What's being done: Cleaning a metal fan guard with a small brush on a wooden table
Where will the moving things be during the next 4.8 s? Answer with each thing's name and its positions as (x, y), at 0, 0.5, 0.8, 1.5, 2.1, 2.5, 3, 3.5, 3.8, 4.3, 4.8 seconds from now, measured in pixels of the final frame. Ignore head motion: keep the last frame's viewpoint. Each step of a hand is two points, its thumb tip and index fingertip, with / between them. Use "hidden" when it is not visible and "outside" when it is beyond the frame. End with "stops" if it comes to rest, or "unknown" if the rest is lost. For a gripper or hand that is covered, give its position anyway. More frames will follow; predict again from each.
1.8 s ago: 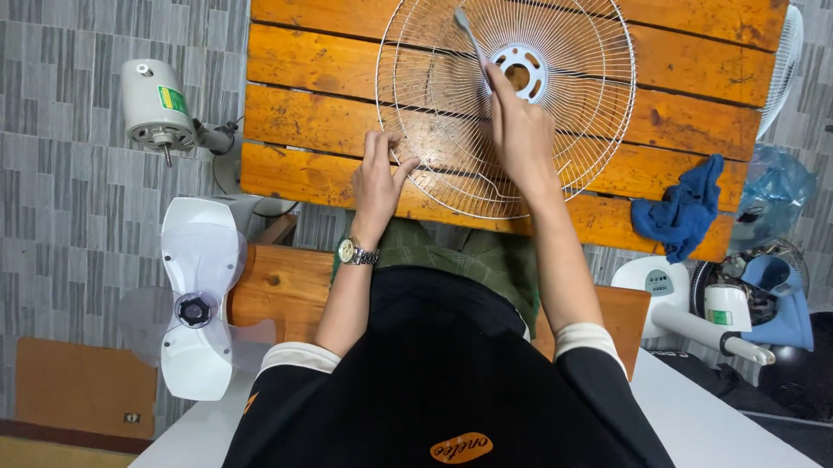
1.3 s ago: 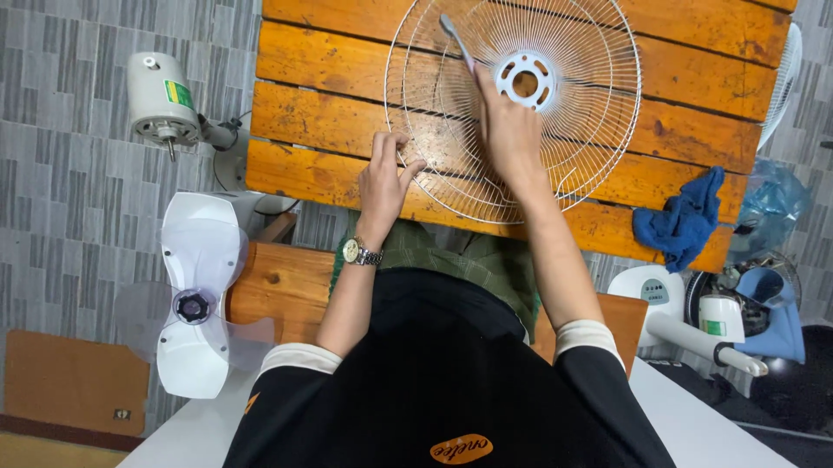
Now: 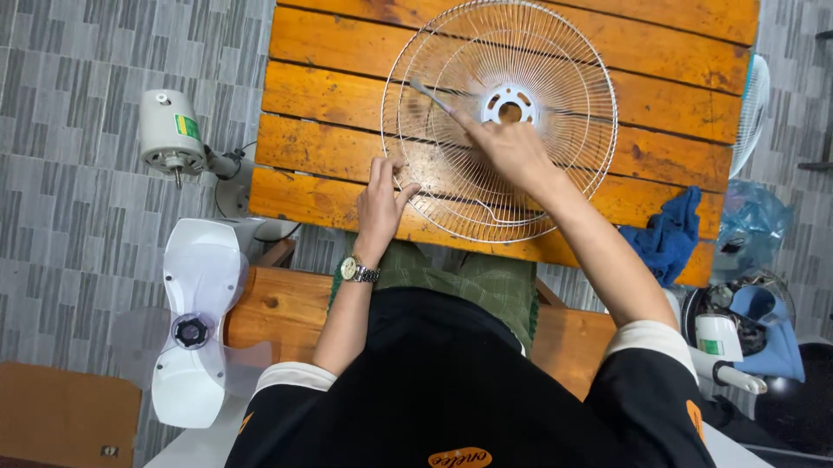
pink and grey toothbrush: (446, 108) (501, 36) (473, 66) (505, 65) (501, 36) (475, 26) (439, 69) (628, 153) (667, 244) (592, 225) (598, 219)
left hand: (421, 187)/(403, 167) (420, 186)/(403, 166) (419, 186)/(402, 165) (419, 185)/(402, 166) (420, 183)/(403, 162) (419, 185)/(402, 164) (420, 186)/(404, 164) (387, 195)/(374, 173) (299, 175)/(294, 162) (317, 172)/(302, 167) (322, 171)/(305, 166)
right hand: (477, 140)/(459, 117) (512, 61)/(509, 38) (497, 94)/(486, 71) (499, 89)/(506, 88) (509, 59)/(514, 66) (482, 42)/(486, 44) (454, 77)/(455, 73) (656, 195)/(639, 177) (667, 282)/(642, 282) (593, 248)/(584, 258) (596, 242)/(585, 254)

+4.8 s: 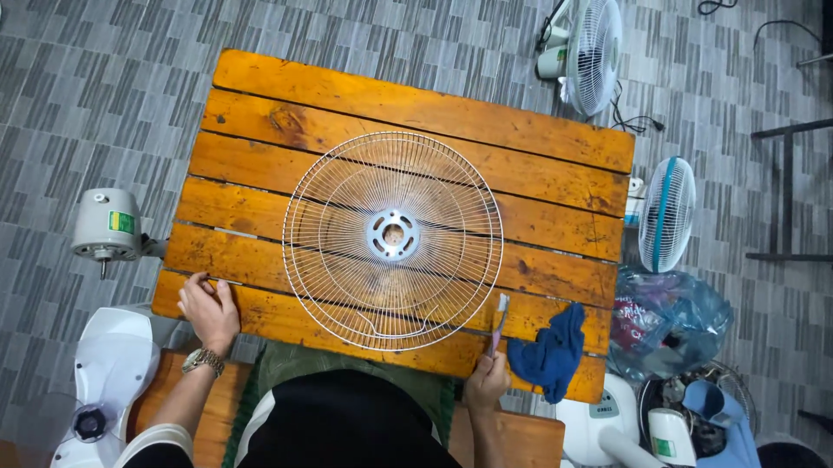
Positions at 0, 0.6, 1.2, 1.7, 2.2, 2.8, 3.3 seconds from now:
pink and grey toothbrush: (496, 333) (494, 349) (533, 344) (492, 372) (312, 375) (344, 387) (337, 372)
left hand: (220, 283)/(207, 277) (222, 281)/(207, 275) (217, 291)/(209, 285) (193, 359)/(190, 349) (249, 425)/(237, 406) (251, 427)/(241, 403) (253, 438)/(252, 423)
right hand: (491, 358)/(484, 367) (483, 359)/(487, 365) (519, 369)/(500, 376) (431, 378)/(452, 399) (288, 412)/(298, 392) (321, 427)/(335, 423) (318, 412)/(333, 412)

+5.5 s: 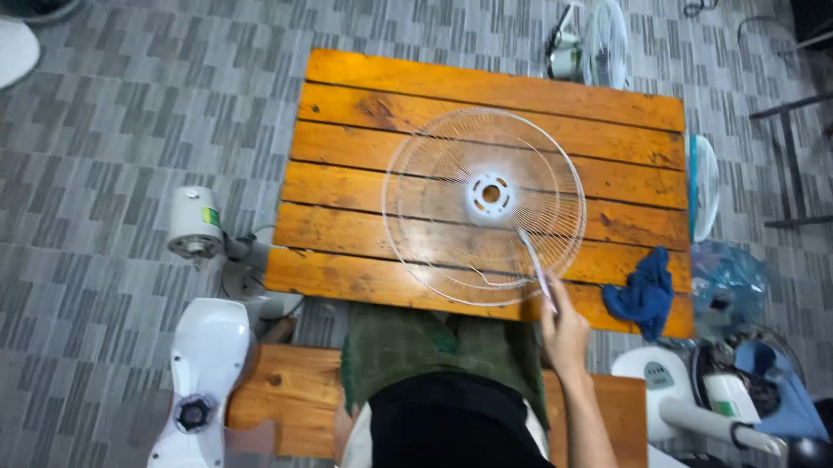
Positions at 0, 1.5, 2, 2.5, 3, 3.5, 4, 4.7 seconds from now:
pink and grey toothbrush: (539, 272) (513, 151) (487, 153) (491, 209) (466, 242) (484, 168) (494, 268) (577, 246)
left hand: (359, 445)/(344, 429) (427, 275)/(407, 262) stops
right hand: (545, 303)/(548, 274) (515, 180)/(511, 156) (494, 183)/(485, 159) (502, 236)/(489, 212) (483, 276)/(472, 251) (492, 196)/(485, 177) (513, 294)/(500, 269) (591, 280)/(591, 262)

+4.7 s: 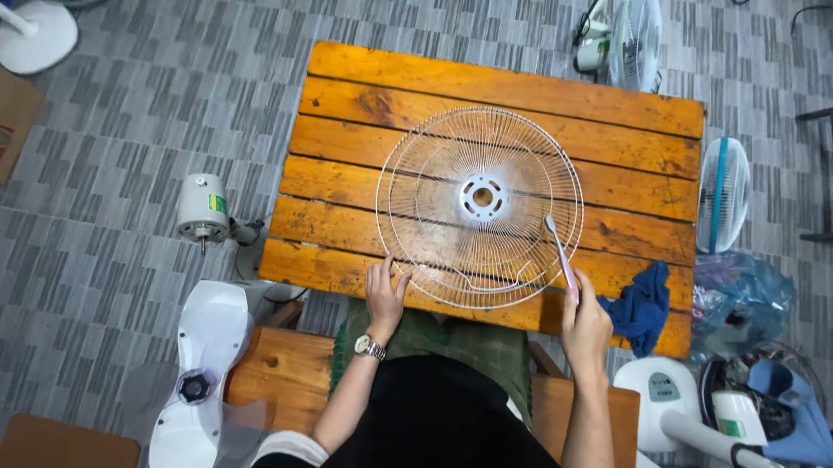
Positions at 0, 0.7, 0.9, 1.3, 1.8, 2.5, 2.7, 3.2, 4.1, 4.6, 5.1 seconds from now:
pink and grey toothbrush: (562, 256) (572, 247) (561, 256) (539, 276) (516, 276) (556, 207) (552, 210) (555, 187) (560, 189) (602, 188) (574, 194)
right hand: (572, 292)/(576, 273) (579, 277)/(582, 265) (570, 282)/(574, 268) (539, 309)/(545, 292) (527, 306)/(528, 296) (557, 234)/(561, 224) (558, 233)/(562, 227) (564, 211)/(565, 200) (573, 207)/(569, 203) (610, 210)/(606, 201) (573, 219)/(573, 212)

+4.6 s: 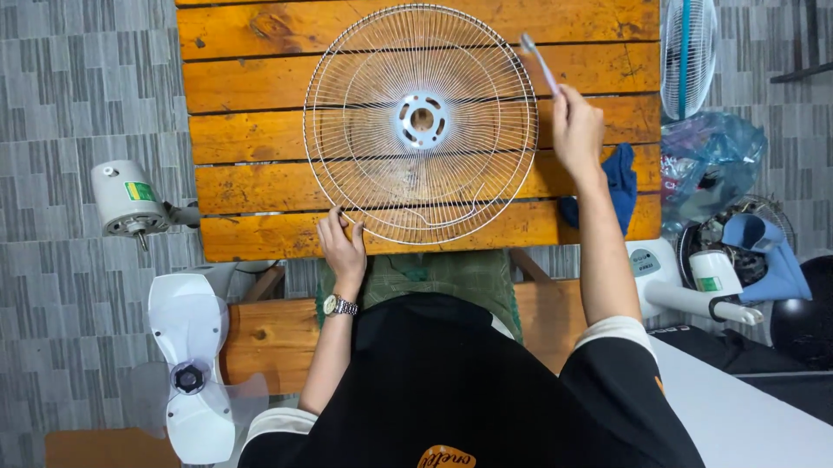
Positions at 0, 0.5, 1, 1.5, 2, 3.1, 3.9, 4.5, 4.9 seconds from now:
pink and grey toothbrush: (547, 74) (517, 89) (492, 116) (542, 102) (524, 121) (464, 68) (462, 61) (408, 64) (415, 42)
right hand: (559, 99)/(554, 89) (520, 119)/(520, 111) (511, 136)/(504, 125) (556, 131)/(550, 119) (539, 148)/(537, 132) (478, 82)/(480, 93) (475, 82)/(473, 73) (417, 82)/(423, 86) (430, 54)/(427, 47)

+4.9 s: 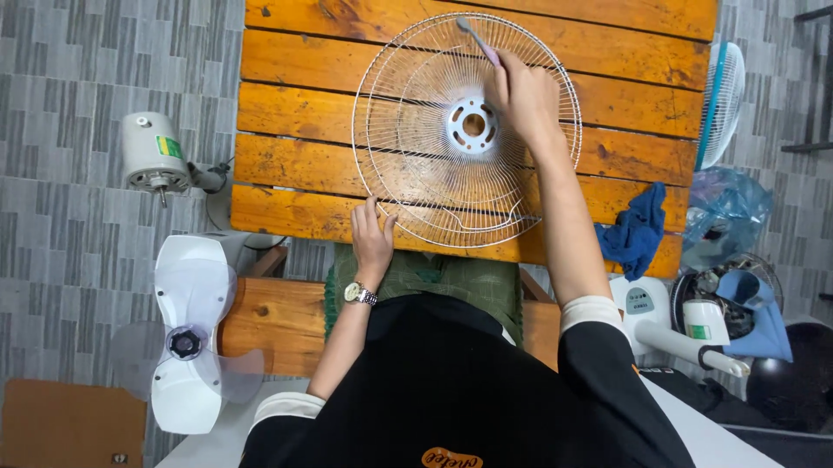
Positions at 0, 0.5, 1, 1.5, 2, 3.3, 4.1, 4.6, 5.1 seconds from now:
pink and grey toothbrush: (488, 51) (496, 75) (492, 100) (485, 100) (488, 60) (481, 54) (495, 90) (491, 99) (482, 115)
right hand: (502, 64)/(497, 58) (511, 94)/(509, 78) (506, 122)/(496, 97) (499, 130)/(489, 105) (491, 88)/(486, 66) (484, 80)/(483, 57) (497, 93)/(493, 79) (497, 128)/(497, 96) (486, 153)/(484, 118)

